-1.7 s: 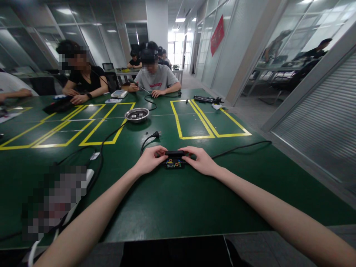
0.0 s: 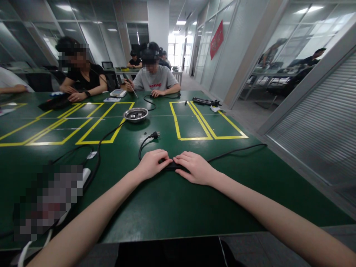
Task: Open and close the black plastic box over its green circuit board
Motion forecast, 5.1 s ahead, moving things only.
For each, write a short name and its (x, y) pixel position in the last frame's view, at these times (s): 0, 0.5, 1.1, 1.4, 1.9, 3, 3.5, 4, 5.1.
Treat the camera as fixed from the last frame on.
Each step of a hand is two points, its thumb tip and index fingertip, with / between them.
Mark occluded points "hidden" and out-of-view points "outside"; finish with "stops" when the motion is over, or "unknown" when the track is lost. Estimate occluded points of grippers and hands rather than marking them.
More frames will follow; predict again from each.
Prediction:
black plastic box lid: (173, 163) (175, 164) (176, 163) (176, 162) (174, 162) (185, 146) (224, 128) hidden hidden
black plastic box base: (172, 168) (174, 169) (176, 167) (176, 166) (176, 167) (184, 149) (223, 131) hidden hidden
left hand: (171, 160)/(167, 164) (174, 175)/(171, 167) (176, 169)/(175, 163) (176, 169)/(175, 161) (175, 166)/(174, 164) (169, 159)/(175, 149) (170, 164)/(176, 160) stops
right hand: (177, 170)/(172, 165) (176, 171)/(174, 165) (175, 169)/(176, 164) (177, 169)/(175, 162) (180, 169)/(176, 165) (188, 148)/(185, 144) (224, 128)/(224, 130) unknown

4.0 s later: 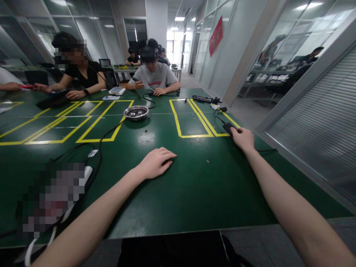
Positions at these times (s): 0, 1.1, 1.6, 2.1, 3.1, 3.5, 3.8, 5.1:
black plastic box lid: hidden hidden (231, 129) (224, 132) (177, 154) (169, 158) (168, 160) (172, 151)
black plastic box base: hidden hidden (226, 132) (219, 136) (176, 171) stops
green circuit board with power cord: hidden hidden (233, 129) (226, 133) (180, 160) (178, 163) (178, 164) (174, 161)
left hand: (171, 161)/(177, 158) (172, 162)/(177, 160) (172, 163)/(176, 160) (172, 162)/(176, 161) (177, 176)/(176, 159) (174, 168)/(171, 161) (174, 173)/(171, 164) (170, 162)/(172, 156)

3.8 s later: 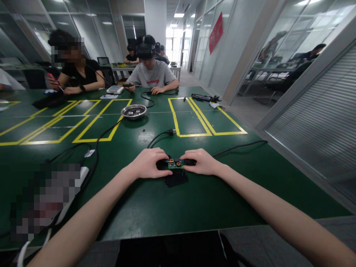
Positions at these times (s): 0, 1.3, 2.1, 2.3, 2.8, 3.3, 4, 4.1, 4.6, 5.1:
black plastic box lid: (166, 159) (169, 151) stops
green circuit board with power cord: (176, 164) (172, 161) (169, 159) (169, 159) (173, 166) (171, 170) (172, 168) (172, 168) (171, 167) (171, 165)
left hand: (172, 173)/(168, 164) (168, 162)/(170, 156) (161, 157)/(159, 158) (162, 158)/(159, 159) (163, 154)/(150, 165) (162, 160)/(151, 167) (164, 159)/(156, 165) (164, 158)/(156, 165) (163, 155)/(156, 162) (160, 153)/(161, 147)
right hand: (182, 166)/(179, 163) (177, 168)/(172, 160) (179, 166)/(175, 157) (180, 158)/(177, 155) (185, 161)/(186, 164) (183, 167)/(185, 171) (179, 159)/(186, 167) (179, 158)/(185, 165) (180, 160)/(178, 160) (179, 154)/(176, 149)

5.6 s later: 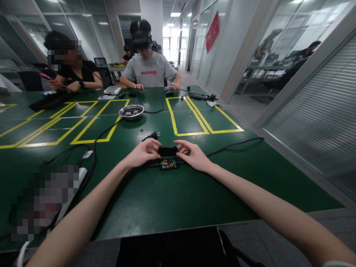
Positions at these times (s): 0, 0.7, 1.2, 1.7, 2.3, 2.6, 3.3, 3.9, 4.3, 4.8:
black plastic box lid: (168, 151) (167, 156) (167, 162) (169, 163) (172, 159) (171, 159) (174, 157) (170, 157) (172, 157) (173, 156)
black plastic box base: (170, 168) (170, 168) (170, 168) (168, 169) (171, 164) (171, 163) (174, 162) (172, 163) (172, 161) (173, 160)
left hand: (160, 158)/(160, 149) (161, 155)/(161, 156) (165, 161)/(164, 159) (166, 162)/(166, 162) (164, 166)/(166, 160) (167, 163)/(165, 161) (172, 163)/(172, 156) (174, 160)/(170, 162) (172, 164)/(168, 155) (173, 164)/(169, 159)
right hand: (177, 154)/(173, 145) (175, 157)/(172, 155) (176, 167)/(172, 161) (175, 172)/(171, 165) (176, 166)/(170, 158) (174, 164)/(169, 157) (173, 164)/(171, 156) (179, 159)/(170, 155) (176, 162)/(175, 156) (176, 166)/(172, 155)

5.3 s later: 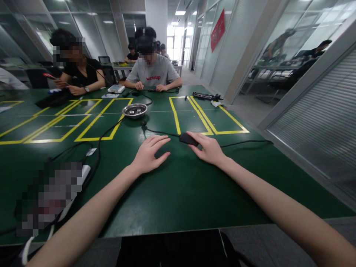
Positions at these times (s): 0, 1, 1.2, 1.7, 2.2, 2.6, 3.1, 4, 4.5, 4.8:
black plastic box lid: (188, 138) (237, 127) (232, 128) (237, 127) (236, 127) (235, 126) (234, 128) (171, 160) (170, 159) (174, 152)
black plastic box base: (187, 142) (236, 130) (231, 131) (232, 134) (232, 134) (231, 132) (229, 131) (177, 181) stops
green circuit board with power cord: hidden hidden hidden (232, 131) (234, 131) (234, 129) (236, 129) (181, 166) (180, 162) (182, 157)
left hand: (169, 153)/(172, 142) (169, 159)/(173, 155) (169, 159)/(172, 155) (169, 159)/(172, 155) (169, 158)/(172, 154) (169, 158)/(171, 156) (169, 159)/(171, 157) (177, 179)/(176, 158) (175, 179)/(174, 161) (176, 182)/(175, 158)
right hand: (191, 145)/(185, 133) (231, 132)/(236, 125) (227, 132)/(234, 127) (241, 126)/(238, 131) (235, 131)/(239, 128) (227, 132)/(232, 132) (231, 132)/(233, 128) (182, 173)/(176, 165) (180, 170)/(175, 161) (184, 162)/(181, 154)

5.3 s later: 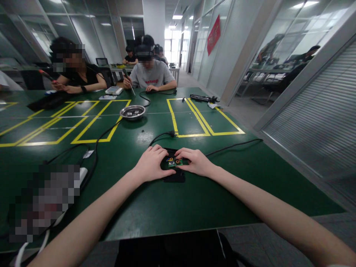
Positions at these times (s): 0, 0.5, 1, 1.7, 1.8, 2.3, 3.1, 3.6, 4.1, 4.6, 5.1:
black plastic box base: (175, 177) (175, 174) (173, 168) (170, 171) (170, 171) (170, 171) (170, 171) (169, 172) (172, 167) stops
green circuit board with power cord: (175, 162) (175, 162) (171, 158) (169, 158) (169, 159) (170, 169) (168, 167) (168, 168) (171, 163) stops
left hand: (174, 173)/(170, 159) (174, 169)/(170, 154) (173, 163)/(169, 152) (162, 149)/(153, 158) (162, 149)/(151, 158) (164, 160)/(150, 167) (162, 156)/(151, 164) (164, 158)/(151, 165) (163, 153)/(156, 163) (164, 154)/(157, 163) (161, 152)/(160, 155)
right hand: (177, 166)/(177, 163) (185, 160)/(178, 154) (179, 158)/(185, 160) (178, 157)/(183, 159) (178, 158)/(183, 160) (180, 161)/(184, 167) (177, 162)/(180, 166) (177, 162)/(180, 167) (180, 154)/(187, 162) (180, 157)/(187, 163) (180, 159)/(187, 165)

